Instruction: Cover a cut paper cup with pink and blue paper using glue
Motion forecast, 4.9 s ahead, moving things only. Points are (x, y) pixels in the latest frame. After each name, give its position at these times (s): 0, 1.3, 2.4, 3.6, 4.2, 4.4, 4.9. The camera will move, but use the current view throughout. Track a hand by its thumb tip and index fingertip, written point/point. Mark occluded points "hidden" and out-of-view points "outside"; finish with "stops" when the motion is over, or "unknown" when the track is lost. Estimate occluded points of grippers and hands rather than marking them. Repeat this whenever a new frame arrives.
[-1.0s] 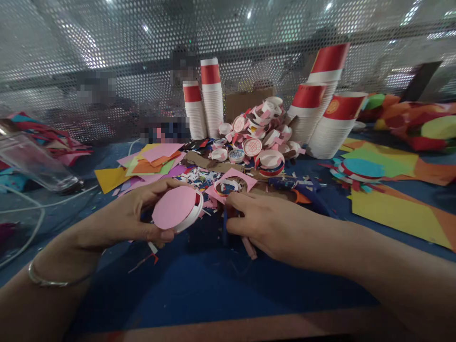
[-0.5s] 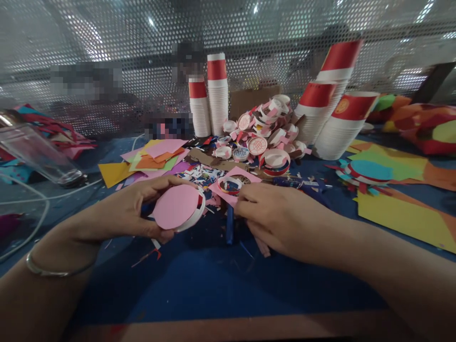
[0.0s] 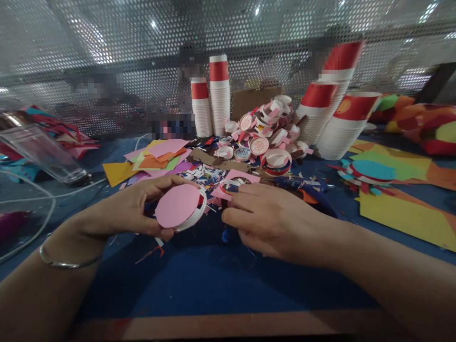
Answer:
cut paper cup with pink paper circle: (180, 207) (186, 215) (187, 215) (182, 172) (208, 185) (209, 187) (210, 193)
blue pen-shaped tool: (227, 231) (249, 206) (241, 192) (231, 201) (229, 215) stops
blue paper strip: hidden (155, 206) (156, 205) hidden (179, 200) (189, 219) (204, 232)
left hand: (175, 232)/(194, 189) (177, 234)/(199, 193) (179, 233)/(201, 192) (184, 184)/(185, 164) (215, 210)/(203, 169) (190, 173)/(201, 175) (201, 184)/(188, 185)
right hand: (238, 224)/(230, 227) (249, 211)/(237, 204) (246, 186)/(245, 190) (234, 206)/(227, 201) (217, 194)/(222, 190) (223, 190)/(227, 186) (225, 184)/(229, 183)

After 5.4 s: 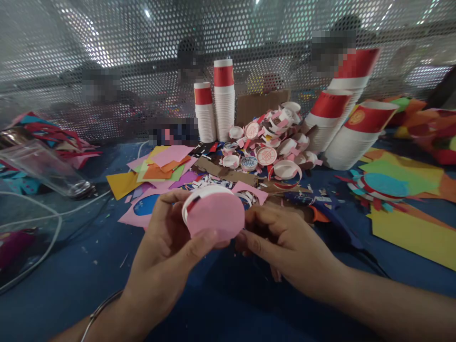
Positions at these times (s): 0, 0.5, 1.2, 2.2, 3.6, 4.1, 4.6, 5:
cut paper cup with pink paper circle: (214, 215) (217, 229) (212, 245) (221, 249) (221, 244) (222, 240) (213, 229) (207, 221)
left hand: (219, 229)/(195, 196) (227, 256)/(221, 184) (203, 205)/(235, 208) (208, 210)/(237, 202) (208, 206)/(237, 197) (208, 207)/(239, 197) (199, 199)/(223, 187) (202, 195)/(219, 187)
right hand: (231, 237)/(239, 242) (230, 241)/(234, 244) (238, 248)/(228, 258) (238, 251)/(222, 246) (238, 245)/(222, 244) (235, 250)/(226, 249) (228, 238)/(229, 244) (242, 226)/(230, 218)

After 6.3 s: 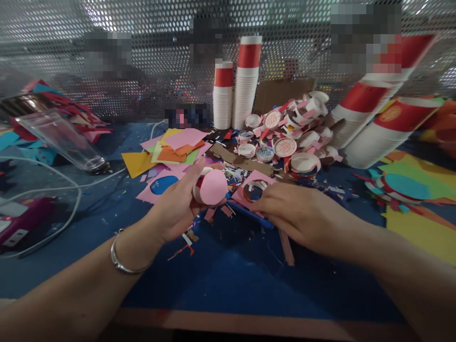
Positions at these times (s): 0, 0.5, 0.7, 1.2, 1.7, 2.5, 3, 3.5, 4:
cut paper cup with pink paper circle: (212, 187) (210, 192) (211, 191) (222, 206) (223, 212) (222, 212) (222, 212) (222, 213) (222, 218)
blue pen-shaped tool: (252, 215) (252, 220) (258, 205) (261, 205) (253, 209) (245, 217) (239, 218) (236, 217) (245, 198)
left hand: (207, 159)/(222, 168) (207, 159)/(225, 177) (209, 160)/(225, 176) (222, 168)/(240, 187) (226, 171)/(233, 204) (226, 171)/(234, 202) unknown
right hand: (266, 210)/(252, 213) (261, 229)/(252, 227) (272, 219)/(268, 219) (268, 207)/(256, 213) (266, 212)/(252, 213) (255, 216)/(243, 216) (253, 218)/(238, 216) (248, 217)/(235, 212) (257, 198)/(251, 193)

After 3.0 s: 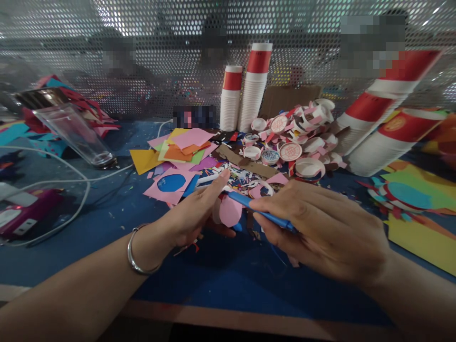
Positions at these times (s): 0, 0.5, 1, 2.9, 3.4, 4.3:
cut paper cup with pink paper circle: (229, 210) (229, 211) (229, 216) hidden (237, 233) (229, 206)
blue pen-shaped tool: (261, 210) (257, 210) (265, 193) (266, 189) (264, 189) hidden
blue paper strip: (239, 228) (238, 228) hidden hidden (248, 261) (244, 240)
right hand: (263, 216)/(249, 213) (257, 215)/(245, 209) (266, 198)/(261, 192) (272, 183)/(264, 184) (273, 181)/(265, 182) (259, 214)/(253, 213)

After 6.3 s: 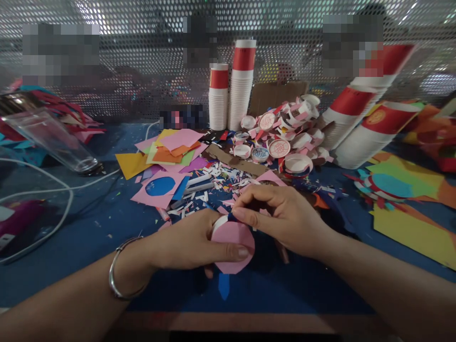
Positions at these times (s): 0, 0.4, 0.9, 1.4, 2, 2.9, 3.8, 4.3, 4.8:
cut paper cup with pink paper circle: (232, 245) (236, 239) (231, 239) (229, 237) (230, 235) (220, 204) (222, 203) (229, 209) (227, 203)
blue paper strip: (224, 283) (227, 279) (239, 207) (239, 203) (236, 205) (223, 233) (203, 185) (209, 190) (204, 187)
left hand: (254, 256)/(229, 261) (260, 240)/(259, 243) (261, 245)/(252, 257) (257, 242)/(251, 253) (254, 234)/(250, 249) (226, 181)/(234, 185) (242, 207)/(226, 197) (238, 195)/(234, 205) (227, 188)/(232, 190)
right hand: (234, 212)/(237, 220) (239, 203)/(241, 210) (243, 199)/(246, 208) (247, 192)/(246, 202) (243, 199)/(245, 210) (238, 205)/(242, 209) (242, 212)/(244, 200) (242, 212)/(244, 204) (250, 201)/(248, 194)

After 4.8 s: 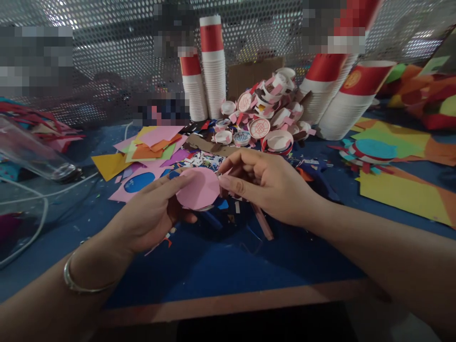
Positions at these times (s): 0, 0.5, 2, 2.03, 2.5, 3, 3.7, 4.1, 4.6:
cut paper cup with pink paper circle: (197, 188) (197, 184) (187, 174) (187, 173) (192, 178) stops
dark blue hot glue gun: (320, 181) (320, 181) (320, 181) (320, 181) (320, 181) (320, 181) (320, 181) (320, 181) (319, 166)
left hand: (197, 173)/(206, 175) (203, 175)/(205, 180) (193, 174)/(189, 167) (193, 174)/(188, 167) (194, 177)/(192, 175) (189, 173)/(187, 170) (189, 175)/(189, 172) (190, 175)/(185, 168) (192, 174)/(190, 168)
right hand: (216, 181)/(219, 176) (219, 191)/(217, 176) unknown

